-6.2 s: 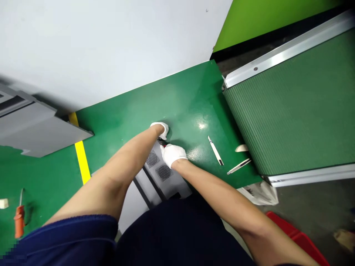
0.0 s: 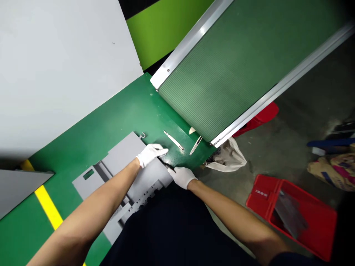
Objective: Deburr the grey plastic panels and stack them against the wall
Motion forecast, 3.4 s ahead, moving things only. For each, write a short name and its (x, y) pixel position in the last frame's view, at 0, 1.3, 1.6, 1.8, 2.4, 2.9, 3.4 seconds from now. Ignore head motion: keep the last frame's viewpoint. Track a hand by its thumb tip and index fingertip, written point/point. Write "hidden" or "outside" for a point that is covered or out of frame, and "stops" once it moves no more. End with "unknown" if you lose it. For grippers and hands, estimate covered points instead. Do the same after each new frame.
grey plastic panel with vents: (123, 186) (126, 179) (124, 178) (124, 178) (126, 178) (124, 182) (124, 183)
black-handled cutting pliers: (169, 166) (146, 144) (147, 144) (147, 144) (144, 144) (143, 147) (144, 149)
left hand: (169, 151)/(164, 154) (113, 138)/(116, 140) (114, 133)/(116, 136) (126, 127)/(126, 131) (147, 137)/(141, 139) (146, 140)/(139, 142) (144, 139)/(139, 143)
right hand: (169, 170)/(174, 174) (143, 142)/(151, 151) unknown

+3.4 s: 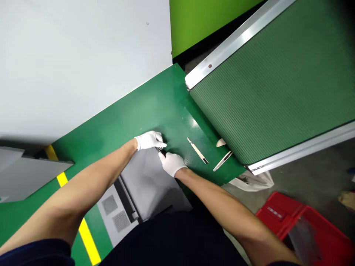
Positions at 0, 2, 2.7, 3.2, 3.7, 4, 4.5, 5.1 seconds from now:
grey plastic panel with vents: (142, 192) (136, 198) outside outside outside outside outside outside
black-handled cutting pliers: (163, 151) (180, 154) stops
cream utility knife: (197, 151) (197, 151) (199, 168) hidden outside outside outside outside
left hand: (168, 146)/(161, 148) (132, 140)/(129, 140) outside/(28, 176) outside outside outside outside outside
right hand: (161, 155)/(166, 159) (231, 165)/(223, 166) (195, 170)/(199, 170) unknown

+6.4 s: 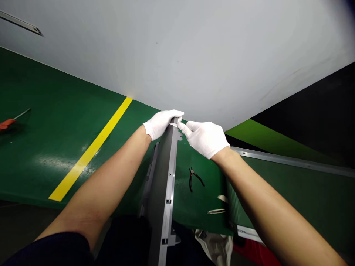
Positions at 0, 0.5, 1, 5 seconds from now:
grey plastic panel with vents: (163, 192) (163, 192) (163, 192) (169, 186)
cream utility knife: (183, 128) (183, 130) (184, 136) (199, 236)
left hand: (184, 113)/(178, 121) (185, 113)/(179, 120) (184, 113)/(178, 121) (189, 128)/(191, 119)
right hand: (178, 124)/(189, 138) (179, 128)/(191, 139) (179, 132)/(192, 143) (202, 235)/(209, 260)

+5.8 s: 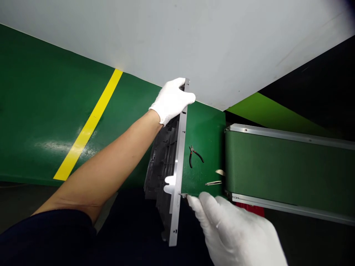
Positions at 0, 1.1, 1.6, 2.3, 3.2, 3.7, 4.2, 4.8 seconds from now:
grey plastic panel with vents: (171, 161) (170, 160) (170, 160) (170, 160) (165, 162) (129, 173) (179, 155) (169, 165)
cream utility knife: (192, 197) (190, 197) (191, 197) (191, 198) (184, 200) (210, 183) (267, 165) (203, 171)
left hand: (190, 101)/(193, 91) (190, 102)/(192, 92) (190, 101)/(193, 90) (189, 102)/(192, 91) (186, 100)/(188, 83) (147, 147)/(149, 138) unknown
right hand: (195, 204)/(208, 220) (195, 202)/(209, 220) (195, 203)/(209, 218) (195, 203)/(207, 218) (167, 209)/(192, 211) (203, 177)/(197, 191) (265, 151)/(236, 160) (178, 174)/(195, 189)

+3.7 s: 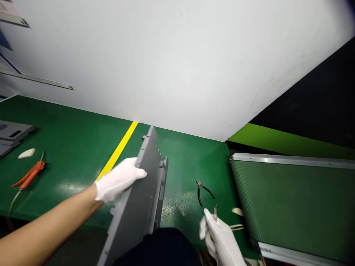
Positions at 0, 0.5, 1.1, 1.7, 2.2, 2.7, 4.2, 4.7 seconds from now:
grey plastic panel with vents: (139, 199) (175, 185) (170, 195) (163, 197) stops
cream utility knife: (216, 218) (251, 190) (194, 198) (183, 246) (172, 233) (169, 236) (171, 241) (170, 243)
right hand: (207, 210)/(205, 230) (243, 177)/(226, 188) (174, 200)/(189, 215) (187, 242)/(190, 247) (171, 236)/(192, 256) (168, 237)/(190, 256) (175, 244)/(189, 257) (173, 241)/(189, 259)

